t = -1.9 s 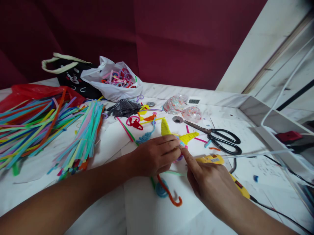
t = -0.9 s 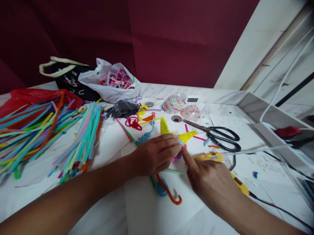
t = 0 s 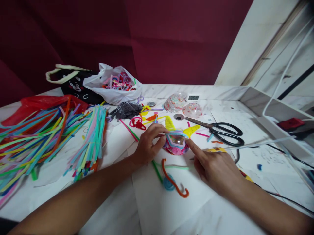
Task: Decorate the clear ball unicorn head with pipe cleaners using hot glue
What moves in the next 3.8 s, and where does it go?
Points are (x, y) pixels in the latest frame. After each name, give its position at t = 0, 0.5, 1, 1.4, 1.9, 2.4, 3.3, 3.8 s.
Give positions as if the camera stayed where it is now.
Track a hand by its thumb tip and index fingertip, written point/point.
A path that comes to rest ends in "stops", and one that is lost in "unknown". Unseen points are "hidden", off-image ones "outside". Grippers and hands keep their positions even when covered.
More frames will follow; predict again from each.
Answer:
left hand: (165, 137)/(170, 134) (167, 136)/(162, 127) (173, 145)/(171, 133) (175, 146)/(169, 135) stops

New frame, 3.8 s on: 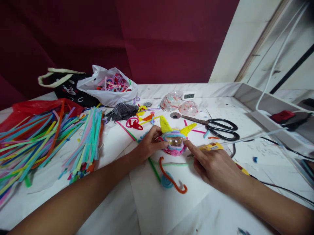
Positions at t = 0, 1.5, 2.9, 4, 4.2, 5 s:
left hand: (169, 144)/(165, 135) (169, 144)/(165, 134) (168, 141)/(165, 135) (178, 158)/(168, 132) stops
right hand: (198, 160)/(185, 141) (197, 160)/(185, 141) (198, 162)/(185, 142) (198, 161)/(185, 141) (197, 161)/(185, 141) (203, 161)/(192, 142)

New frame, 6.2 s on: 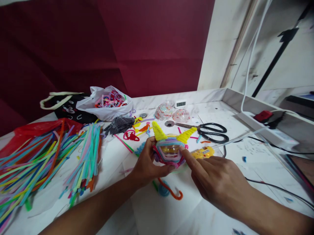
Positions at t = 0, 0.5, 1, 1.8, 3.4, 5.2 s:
yellow hot glue gun: (207, 152) (207, 152) (207, 152) (207, 152) (214, 144) hidden
pale green pipe cleaner: (172, 171) (172, 171) (172, 171) (172, 171) (183, 163) hidden
left hand: (176, 168)/(164, 142) (175, 168)/(163, 142) (173, 166)/(162, 143) (172, 162)/(178, 152) (170, 162)/(176, 154) (169, 162)/(176, 155)
right hand: (198, 166)/(183, 151) (193, 167)/(181, 150) (190, 168)/(178, 150) (191, 169)/(178, 150) (224, 164)/(221, 157) unknown

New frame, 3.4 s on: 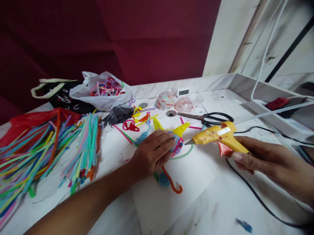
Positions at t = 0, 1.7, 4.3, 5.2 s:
yellow hot glue gun: (221, 134) hidden (247, 143) (215, 144)
pale green pipe cleaner: (185, 154) hidden (196, 157) (196, 157)

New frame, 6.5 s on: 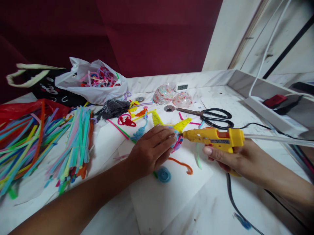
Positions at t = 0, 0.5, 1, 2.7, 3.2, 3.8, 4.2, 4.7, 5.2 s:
yellow hot glue gun: (217, 138) (217, 138) (217, 137) (219, 136) (231, 135) (229, 130) (225, 125) (220, 119) (220, 119)
right hand: (202, 155)/(215, 160) (203, 154)/(214, 159) (202, 154)/(216, 160) (205, 149)/(212, 159) (217, 147)/(224, 156) (224, 138)/(222, 137) unknown

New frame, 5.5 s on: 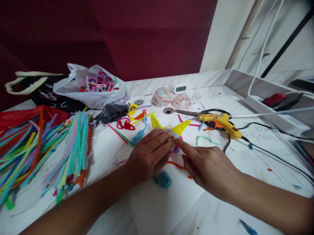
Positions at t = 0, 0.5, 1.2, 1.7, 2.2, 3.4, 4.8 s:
left hand: (170, 154)/(178, 145) (171, 155)/(178, 147) (171, 155)/(178, 146) (170, 153)/(178, 145) (169, 153)/(176, 142) (169, 156)/(173, 136) (172, 154)/(175, 134)
right hand: (187, 156)/(176, 141) (183, 160)/(176, 141) (183, 165)/(175, 140) (184, 166)/(174, 139) (183, 164)/(172, 137) stops

